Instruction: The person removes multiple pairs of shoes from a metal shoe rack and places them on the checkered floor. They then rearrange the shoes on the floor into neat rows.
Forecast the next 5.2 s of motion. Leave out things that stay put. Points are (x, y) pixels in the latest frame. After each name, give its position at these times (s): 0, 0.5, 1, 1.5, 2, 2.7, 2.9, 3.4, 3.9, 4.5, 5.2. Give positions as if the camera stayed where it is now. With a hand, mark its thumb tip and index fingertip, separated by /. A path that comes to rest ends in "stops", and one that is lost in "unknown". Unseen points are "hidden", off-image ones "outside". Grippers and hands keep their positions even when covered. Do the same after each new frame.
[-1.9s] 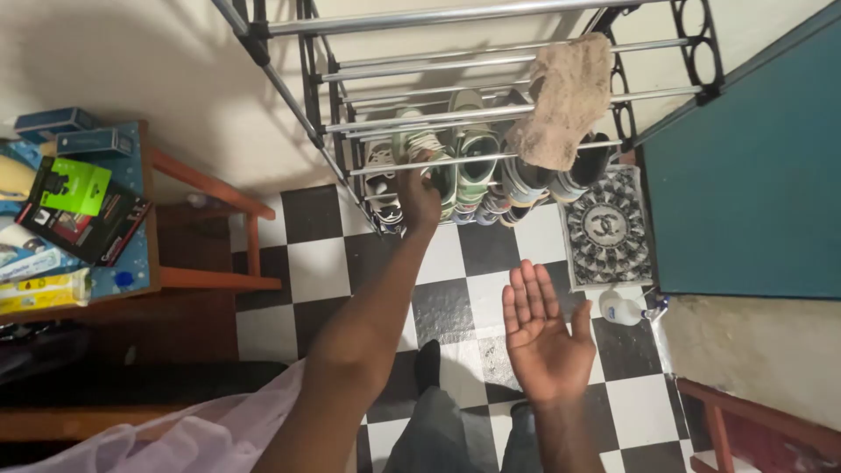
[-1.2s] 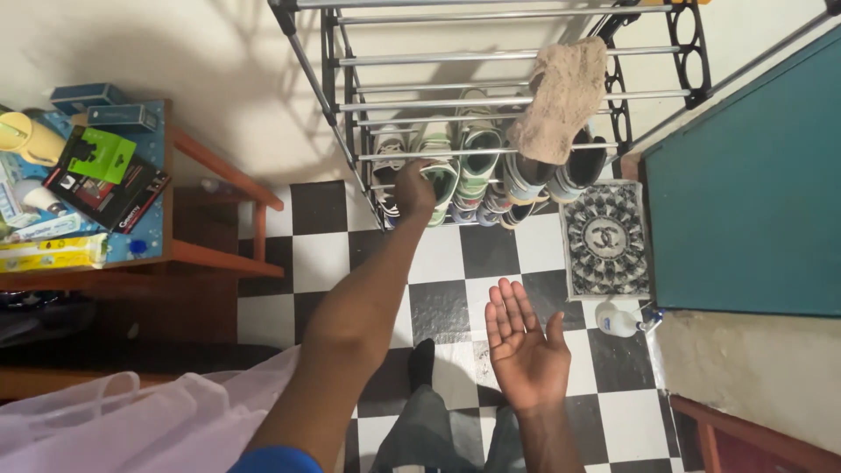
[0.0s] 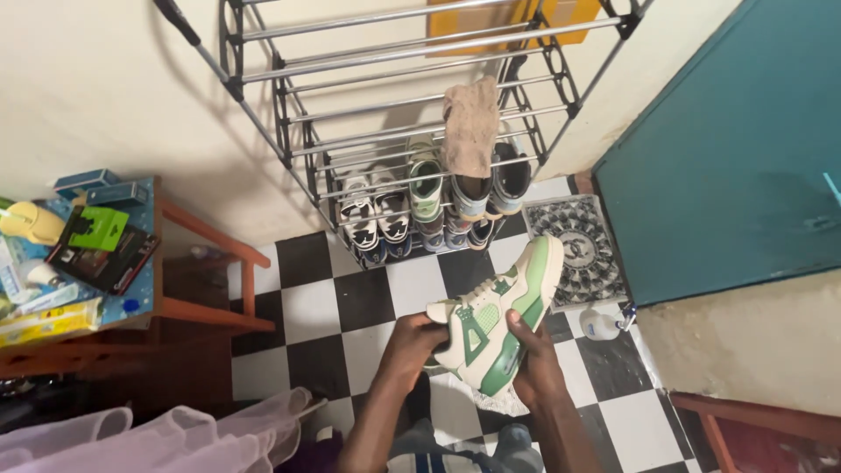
green and white sneaker: (497, 319) (500, 326) (511, 323) (550, 327) (531, 332) (523, 311) stops
green and white sneaker: (424, 181) (424, 181) (424, 181) (424, 181) (424, 181) (424, 181) (424, 181) (424, 181) (424, 181) (402, 180) (439, 265)
green perforated shoe insert: hidden hidden (432, 328) (540, 417) (554, 393) (563, 372) (571, 373) (556, 306) stops
left hand: (447, 326)/(451, 314) (446, 324)/(454, 318) (395, 297)/(397, 304) (555, 343)/(544, 362) (548, 346)/(545, 341) (530, 331)/(530, 329) (509, 358)/(507, 347) (492, 331)/(497, 343) (433, 226)/(422, 223) (402, 192)/(400, 201) (418, 282)/(415, 274)
right hand: (514, 317)/(506, 299) (521, 321)/(499, 309) (540, 316)/(510, 302) (582, 332)/(553, 326) unknown

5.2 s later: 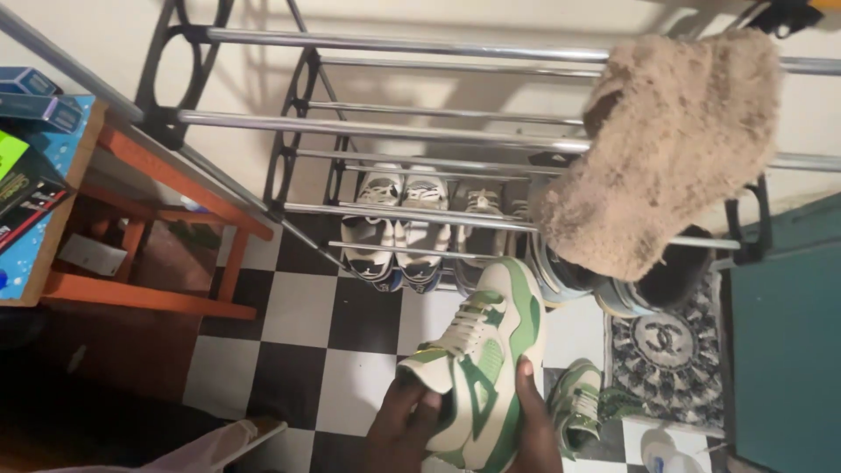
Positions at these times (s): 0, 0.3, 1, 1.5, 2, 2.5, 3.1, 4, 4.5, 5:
green and white sneaker: (484, 361) (507, 399) outside outside outside (638, 468) (616, 462) stops
green perforated shoe insert: hidden hidden outside outside outside outside (623, 472) (711, 452) stops
light blue sneaker with cardboard insert: (559, 279) (559, 279) (559, 279) (559, 279) (559, 279) (559, 279) (559, 279) (612, 282) (568, 311) (562, 438)
left hand: (437, 398)/(437, 372) (478, 414)/(461, 393) outside outside outside outside (623, 454)/(616, 461) (634, 327)/(625, 268) (573, 383)/(570, 379) outside
right hand: (531, 359)/(492, 348) (552, 415)/(518, 394) outside outside outside outside outside (561, 462)/(543, 462) (597, 420)/(564, 400) outside/(606, 461)

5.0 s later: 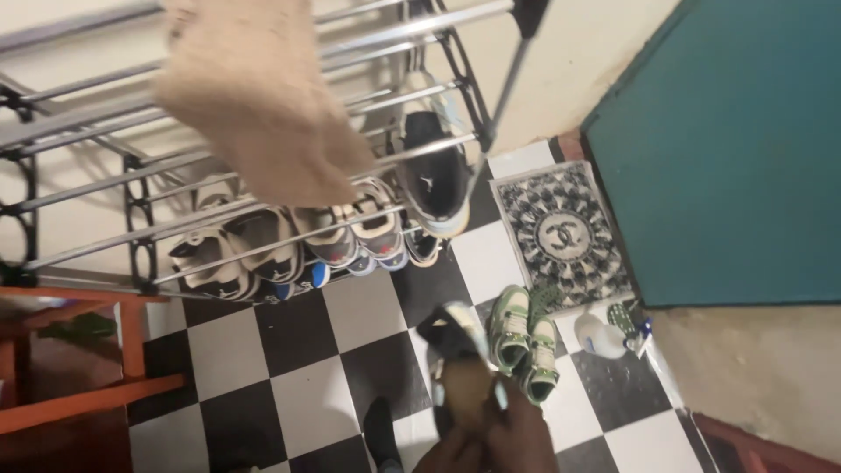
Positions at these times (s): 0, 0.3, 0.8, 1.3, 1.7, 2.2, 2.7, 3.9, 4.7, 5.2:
light blue sneaker with cardboard insert: (463, 368) (542, 376) (586, 379) (590, 370) (579, 361) (572, 322) stops
light blue sneaker with black lining: (434, 160) (434, 160) (434, 160) (434, 160) (434, 160) (434, 160) (434, 160) (493, 342) (487, 320) (478, 307)
left hand: outside/(469, 457) (532, 457)/(534, 429) (590, 438)/(595, 432) (612, 424)/(608, 409) (592, 391)/(573, 359) (548, 362)/(552, 369) (470, 260)/(469, 250) (492, 395)/(472, 366) (482, 343)/(471, 330) (481, 349)/(482, 344)
right hand: (487, 403)/(501, 371) (560, 405)/(570, 402) (608, 404)/(611, 406) (616, 390)/(615, 389) (606, 382)/(595, 380) (584, 377)/(570, 376) (523, 226)/(514, 226) (500, 406)/(506, 395) (491, 363)/(494, 352) (505, 358)/(495, 351)

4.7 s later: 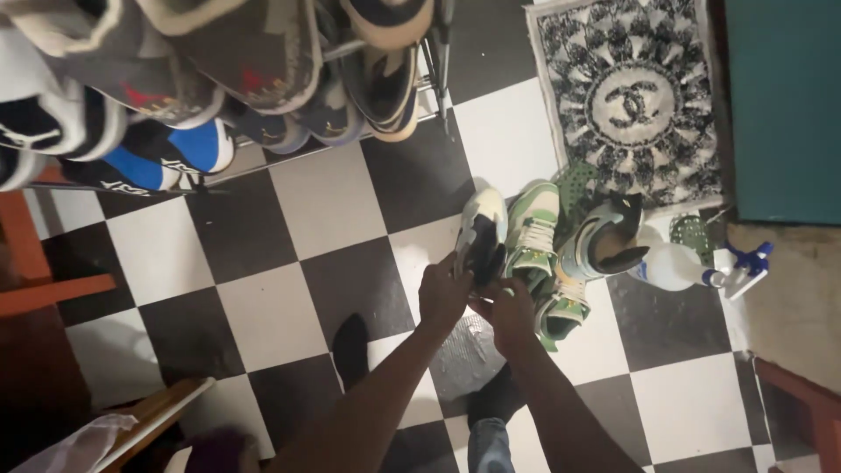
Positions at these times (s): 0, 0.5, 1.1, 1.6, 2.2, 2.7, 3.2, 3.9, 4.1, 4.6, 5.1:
light blue sneaker with black lining: (481, 239) (475, 211) stops
cream and navy sneaker: (388, 20) (388, 20) (388, 20) outside outside outside (434, 199) (476, 351) (513, 346) (614, 363) (634, 325)
left hand: (472, 271)/(458, 251) (468, 280)/(472, 271) (369, 257)/(396, 238) (353, 144)/(394, 123) (366, 153)/(394, 140) (352, 152)/(391, 163) (358, 218)/(405, 229) (452, 365)/(458, 371) (488, 382)/(486, 372) (595, 378)/(597, 389) (626, 354)/(625, 365)
right hand: (483, 294)/(489, 279) (501, 295)/(489, 282) (436, 273)/(427, 255) (391, 23)/outside (362, 49)/(338, 7) (391, 7)/(389, 2) (381, 337)/(397, 314) (483, 391)/(486, 379) (523, 405)/(517, 404) (625, 402)/(617, 394) (626, 379)/(609, 373)

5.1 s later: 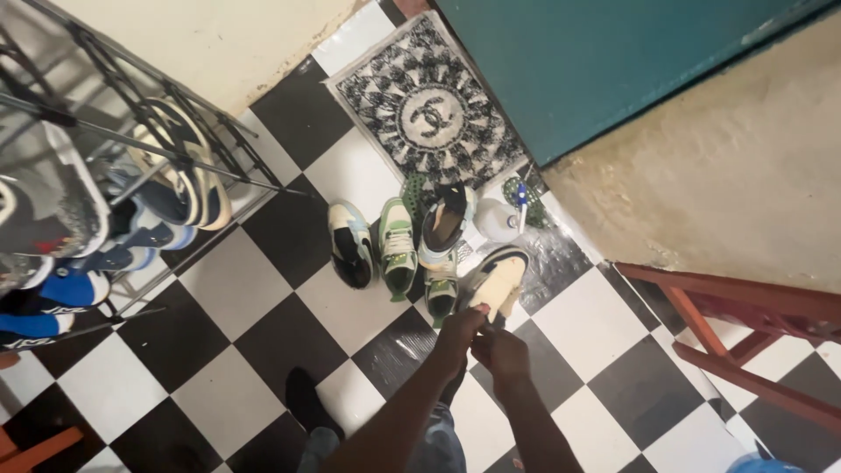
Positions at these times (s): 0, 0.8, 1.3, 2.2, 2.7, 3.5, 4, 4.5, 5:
gray sneaker with red logo: (59, 197) (59, 197) (52, 227) (241, 308) (340, 364) (317, 308) stops
gray sneaker with red logo: outside outside outside outside outside outside outside outside (145, 281)
left hand: (479, 311)/(486, 319) (273, 346)/(308, 338) (53, 324)/(118, 294) (249, 365)/(254, 356) (333, 387)/(326, 403) (335, 371)/(337, 366) (105, 333)/(138, 314) outside/(49, 288) (100, 354)/(157, 343)
right hand: (488, 329)/(478, 331) (372, 320)/(354, 315) (44, 208)/(84, 232) (274, 360)/(290, 339) (340, 396)/(344, 409) (332, 355)/(326, 355) (158, 297)/(165, 297) (18, 249)/(61, 240) (124, 334)/(139, 311)

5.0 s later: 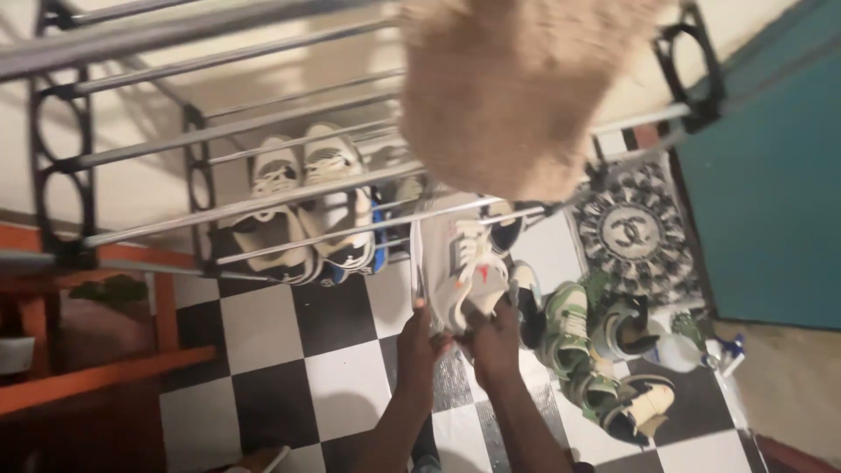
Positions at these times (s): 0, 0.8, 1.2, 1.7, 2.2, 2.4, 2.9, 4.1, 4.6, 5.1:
gray sneaker with red logo: (460, 263) (616, 423) outside (662, 449) stops
white and black sneaker: (339, 197) (339, 197) (339, 197) (339, 197) (339, 197) (339, 197) (339, 197) (411, 246) (525, 350) (565, 442)
left hand: (418, 305)/(439, 313) (584, 434)/(584, 449) outside outside (621, 428)/(648, 424) (573, 408)/(601, 398) (408, 344)/(434, 330) (356, 315)/(377, 318) (459, 392)/(478, 401) (526, 428)/(525, 420)
right hand: (468, 304)/(469, 288) outside/(640, 472) outside outside outside/(692, 446) (693, 446)/(657, 412) (506, 336)/(487, 332) (429, 304)/(424, 302) (531, 410)/(520, 413) (575, 448)/(548, 448)

